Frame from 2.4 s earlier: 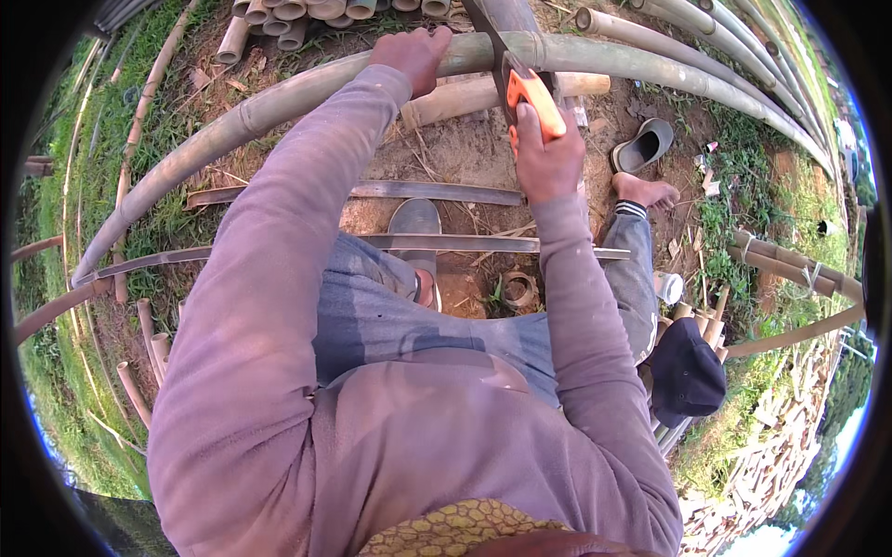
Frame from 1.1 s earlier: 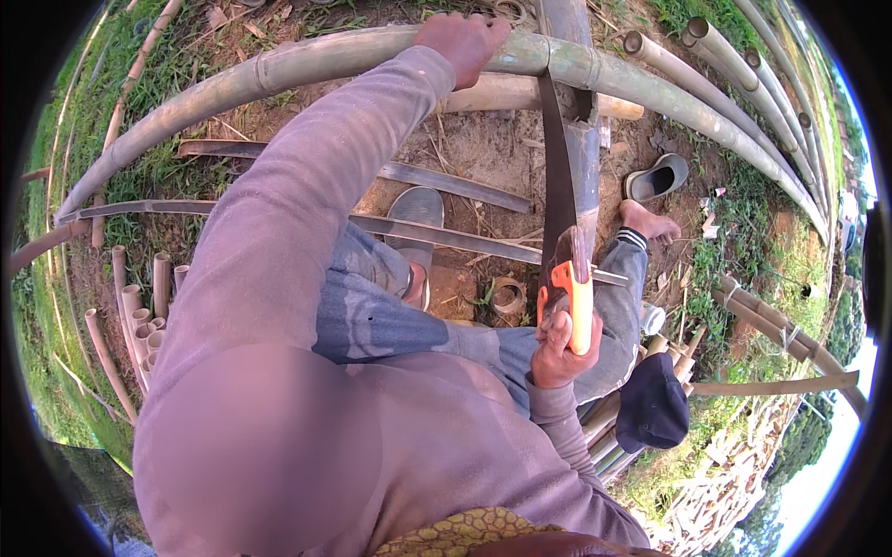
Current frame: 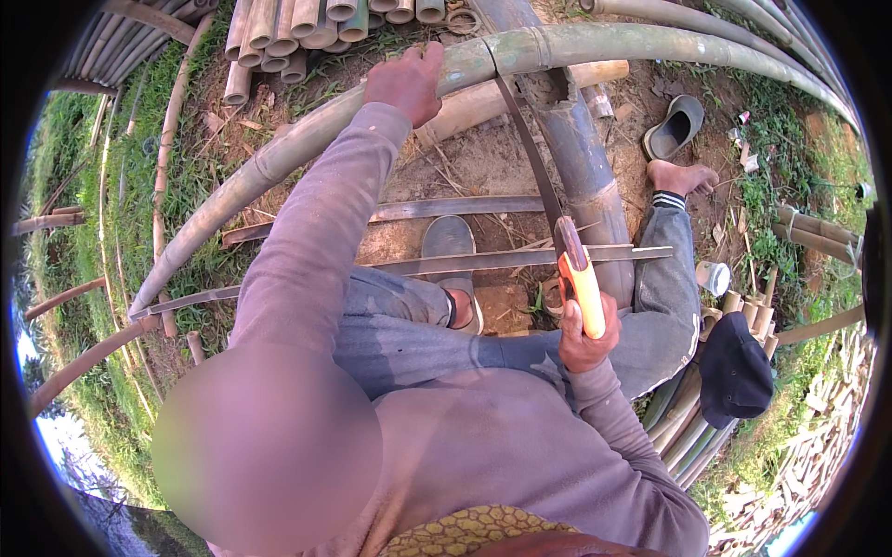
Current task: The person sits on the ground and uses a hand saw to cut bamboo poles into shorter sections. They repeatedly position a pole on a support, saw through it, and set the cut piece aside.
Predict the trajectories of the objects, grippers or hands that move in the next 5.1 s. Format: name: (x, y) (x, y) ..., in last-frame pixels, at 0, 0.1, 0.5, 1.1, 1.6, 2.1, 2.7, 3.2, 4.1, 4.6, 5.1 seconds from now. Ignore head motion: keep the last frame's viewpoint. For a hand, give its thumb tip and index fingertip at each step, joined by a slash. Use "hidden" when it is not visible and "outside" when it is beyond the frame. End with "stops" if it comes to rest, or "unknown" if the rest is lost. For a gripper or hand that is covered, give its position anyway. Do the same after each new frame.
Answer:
hand saw with orange handle: (552, 202) (535, 134) (559, 200) (566, 187) (577, 182) (517, 177) (459, 184) stops
short bamboo section: (272, 160) (271, 161) (310, 142) (336, 135) (343, 133) (221, 183) (216, 335) (291, 219) (444, 20) outside outside
long bamboo pole: (669, 42) (672, 47) (599, 44) (573, 52) (577, 53) (704, 29) stops
left hand: (431, 95)/(427, 58) (433, 91)/(430, 57) (426, 95)/(417, 58) (421, 99)/(413, 56) (422, 97)/(411, 56) (417, 122)/(410, 68) (204, 250)/(211, 264) (290, 175)/(315, 150) outside (392, 111)/(418, 114) (306, 97)/(344, 87)
right hand: (566, 290)/(580, 281) (547, 207)/(562, 200) (549, 295)/(572, 283) (540, 275)/(563, 259) (544, 273)/(567, 258) (485, 258)/(514, 215) (582, 238)/(586, 167) (694, 292)/(719, 245) (605, 358)/(624, 307) (463, 190)/(463, 174) (315, 56)/(339, 71)

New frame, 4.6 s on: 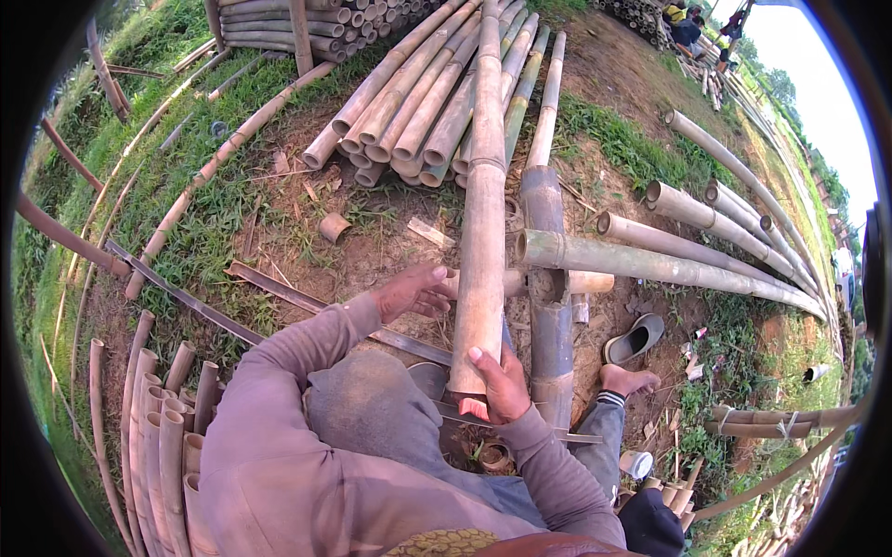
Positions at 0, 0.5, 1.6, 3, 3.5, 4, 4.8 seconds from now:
hand saw with orange handle: (505, 341) (505, 341) (491, 334) (487, 345) stops
short bamboo section: (485, 181) (441, 113) (417, 81) (376, 68) stops
long bamboo pole: (669, 270) (669, 270) (669, 270) (699, 323) (643, 322) (528, 283) (373, 251)
left hand: (443, 267)/(454, 276) (394, 221)/(417, 228) (378, 165)/(344, 160) (471, 324)/(499, 266) (201, 284)/(190, 249) (245, 245)/(265, 230) (213, 224)/(218, 229)
right hand: (473, 349)/(471, 336) (412, 191)/(415, 209) (446, 399)/(458, 380) (640, 368)/(638, 364) (626, 288)/(609, 282) (546, 312)/(518, 314) (490, 251)/(482, 251)

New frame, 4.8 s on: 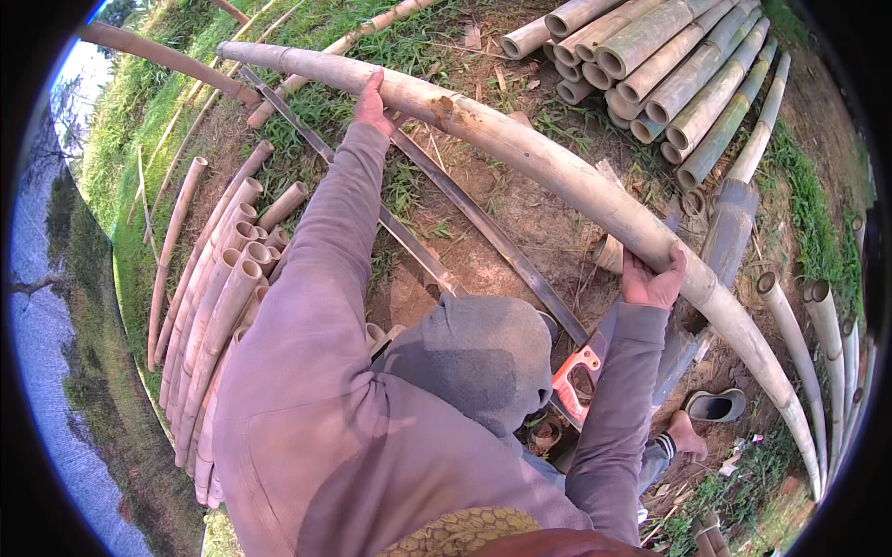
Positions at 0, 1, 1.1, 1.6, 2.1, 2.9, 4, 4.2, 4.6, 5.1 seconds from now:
hand saw with orange handle: (599, 341) (599, 341) (599, 341) (599, 341) (599, 341) (599, 341) (599, 341) (621, 325) (610, 344) (629, 450)
long bamboo pole: (571, 178) (705, 320) stops
long thin bamboo strip: (418, 251) (422, 248) (423, 253) (432, 250) (448, 233) (463, 194) (658, 266) (647, 252) (656, 252) (644, 233)
left hand: (382, 70)/(386, 77) (378, 169)/(387, 181) (374, 168)/(389, 184) (349, 150)/(378, 145) (395, 135)/(426, 135) (329, 93)/(349, 87) (590, 253)/(633, 213) (589, 250)/(636, 209) (592, 236)/(647, 210) (589, 220)/(637, 198)
right hand: (678, 246)/(665, 237) (538, 363)/(545, 361) (545, 368)/(554, 367) (582, 361)/(605, 341) (642, 374)/(669, 344) (623, 316)/(642, 287) (643, 264)/(668, 250) (567, 357)/(588, 353) (549, 394)/(569, 386) (563, 510)/(575, 506)

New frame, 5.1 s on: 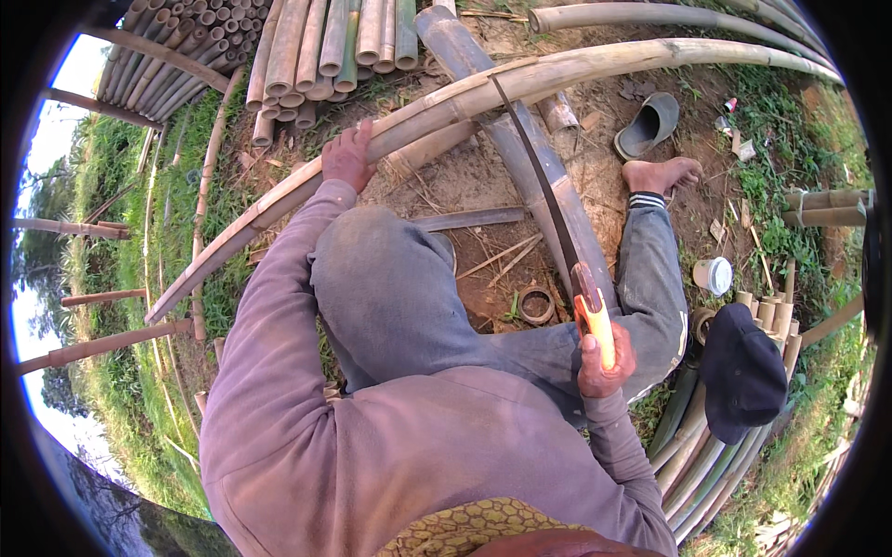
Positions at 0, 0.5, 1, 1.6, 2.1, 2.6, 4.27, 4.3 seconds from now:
hand saw with orange handle: (560, 230) (563, 222) (557, 220) (563, 221) (635, 196) (543, 165) (461, 166) (460, 167)
long bamboo pole: (488, 95) (488, 95) (488, 95) (488, 95) (488, 95) (462, 101) (448, 114) (447, 115)
long thin bamboo strip: (376, 128) (381, 125) (377, 125) (379, 127) (319, 264) (393, 277) stops
left hand: (372, 165)/(368, 120) (371, 167)/(368, 121) (368, 165)/(365, 121) (374, 167)/(368, 124) (392, 227)/(391, 206) (426, 144)/(420, 104) (456, 98)/(436, 105) (456, 99)/(435, 107)
right hand: (584, 337)/(598, 322) (591, 318)/(599, 307) (584, 310)/(591, 304) (593, 312)/(597, 310) (626, 315)/(647, 295) (576, 260)/(586, 242) (516, 244)/(536, 213) (516, 245)/(537, 214)

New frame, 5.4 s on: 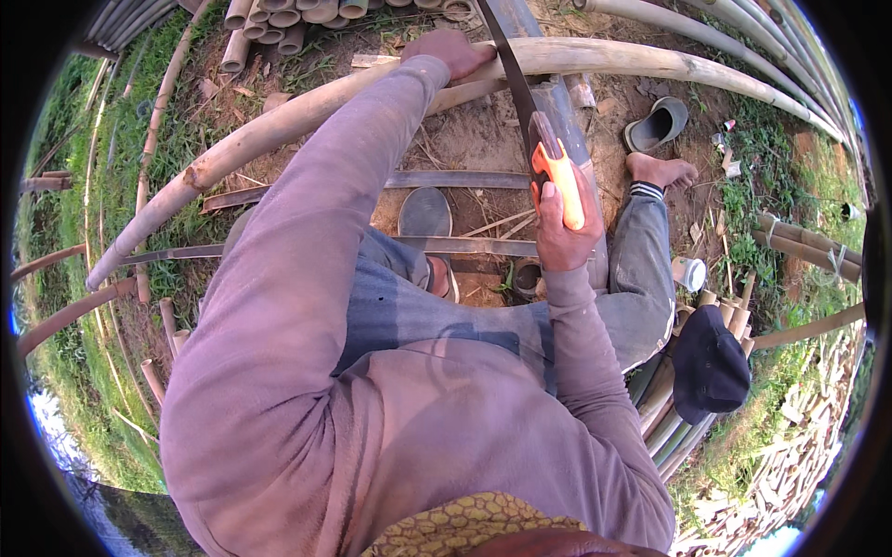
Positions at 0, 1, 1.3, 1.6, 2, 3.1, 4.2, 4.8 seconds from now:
hand saw with orange handle: (528, 111) (523, 87) (539, 182) (516, 79) (530, 120) (539, 168) (545, 199) (544, 186)
long bamboo pole: (488, 61) (468, 64) (459, 69) stops
left hand: (492, 49)/(459, 48) (367, 112)/(355, 79) (362, 118)/(354, 82) (367, 112)/(359, 77) (366, 118)/(357, 83) (364, 114)/(356, 80) (358, 120)/(346, 87) (367, 116)/(356, 84)
right hand: (547, 187)/(561, 162) (540, 152)/(560, 128) (556, 284)/(582, 249) (541, 151)/(559, 127) (550, 192)/(569, 166) (556, 244)/(570, 216) (561, 290)/(578, 259) (562, 272)/(575, 242)

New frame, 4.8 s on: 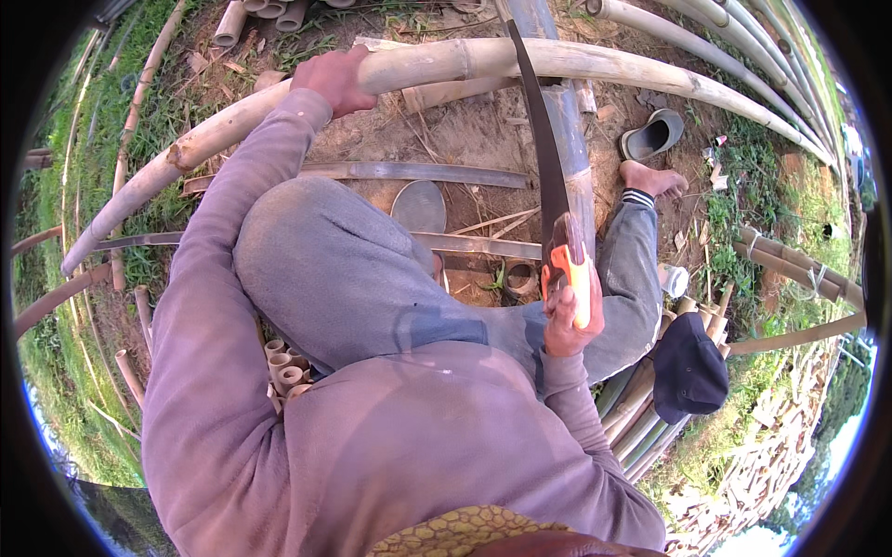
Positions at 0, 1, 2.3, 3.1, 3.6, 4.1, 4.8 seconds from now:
hand saw with orange handle: (552, 188) (544, 166) (558, 197) (533, 58) (536, 74) (540, 64) (556, 122)
right hand: (565, 275)/(577, 246) (558, 262)/(574, 235) (577, 285)/(582, 257) (555, 82)/(563, 67) (565, 107)/(571, 96) (575, 97)/(578, 101) (603, 185)/(602, 176)

